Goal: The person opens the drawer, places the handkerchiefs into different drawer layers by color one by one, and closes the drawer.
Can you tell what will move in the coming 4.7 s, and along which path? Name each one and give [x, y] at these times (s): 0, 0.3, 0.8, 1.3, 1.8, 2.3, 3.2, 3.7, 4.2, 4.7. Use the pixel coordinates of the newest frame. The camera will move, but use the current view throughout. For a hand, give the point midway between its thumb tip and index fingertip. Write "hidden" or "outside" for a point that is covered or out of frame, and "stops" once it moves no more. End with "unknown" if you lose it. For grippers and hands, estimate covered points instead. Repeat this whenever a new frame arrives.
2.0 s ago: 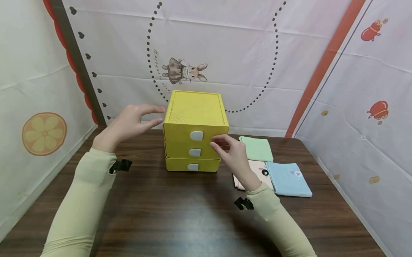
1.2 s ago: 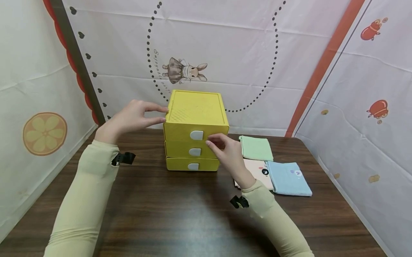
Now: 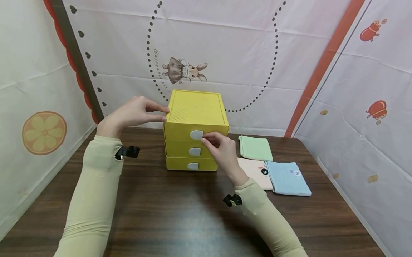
yellow plastic drawer with white handle: [196, 132] [196, 132] [196, 133] [196, 135] [196, 137] [195, 139] [195, 142] [196, 143] [195, 145] [195, 147]
right hand: [199, 139] [199, 138] [199, 139] [199, 142] [199, 146] [199, 149] [199, 154] [199, 158] [200, 161] [200, 165]

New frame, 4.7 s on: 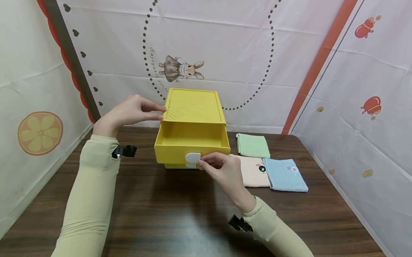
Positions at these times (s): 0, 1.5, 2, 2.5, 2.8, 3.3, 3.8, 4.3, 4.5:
right hand: [197, 163] [196, 173] [196, 177] [196, 178] [197, 179] [204, 184] [220, 182] [233, 178] [238, 173]

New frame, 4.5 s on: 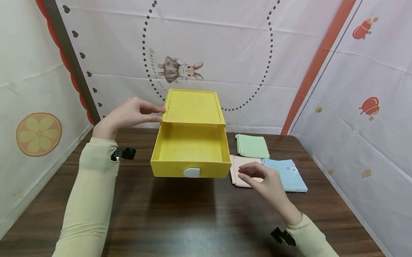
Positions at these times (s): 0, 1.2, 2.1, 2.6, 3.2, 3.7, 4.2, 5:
right hand: [238, 173] [262, 162] [278, 162] [285, 164] [292, 164] [294, 166] [293, 169] [293, 170]

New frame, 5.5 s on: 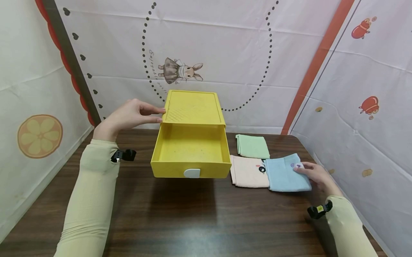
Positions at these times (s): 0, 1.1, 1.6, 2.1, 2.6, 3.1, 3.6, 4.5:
folded light blue handkerchief: [287, 174] [293, 168] [297, 164] [297, 160] [294, 155] [290, 150] [286, 144] [276, 134]
right hand: [295, 167] [299, 159] [305, 155] [305, 151] [302, 146] [299, 138] [294, 132] [285, 121]

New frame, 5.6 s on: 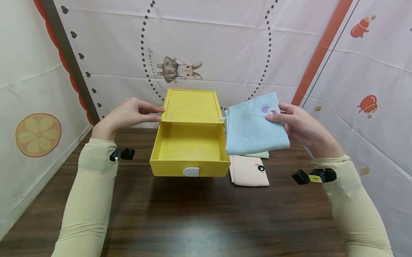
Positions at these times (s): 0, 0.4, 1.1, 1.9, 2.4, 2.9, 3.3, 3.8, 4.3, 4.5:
folded light blue handkerchief: [256, 127] [244, 128] [231, 131] [207, 136] [201, 138] [200, 142] stops
right hand: [263, 113] [250, 113] [235, 116] [213, 123] [208, 128] [209, 130] [209, 131] [213, 135] [212, 139] [211, 139]

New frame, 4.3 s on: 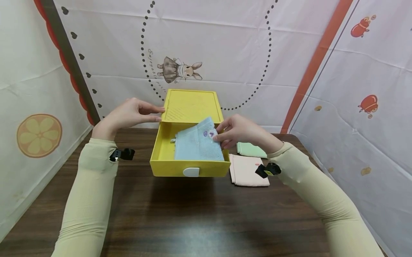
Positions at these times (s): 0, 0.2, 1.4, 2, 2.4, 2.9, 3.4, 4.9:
right hand: [212, 139] [211, 140] [209, 145] [208, 144] [210, 141] [209, 135] [210, 133] [212, 168]

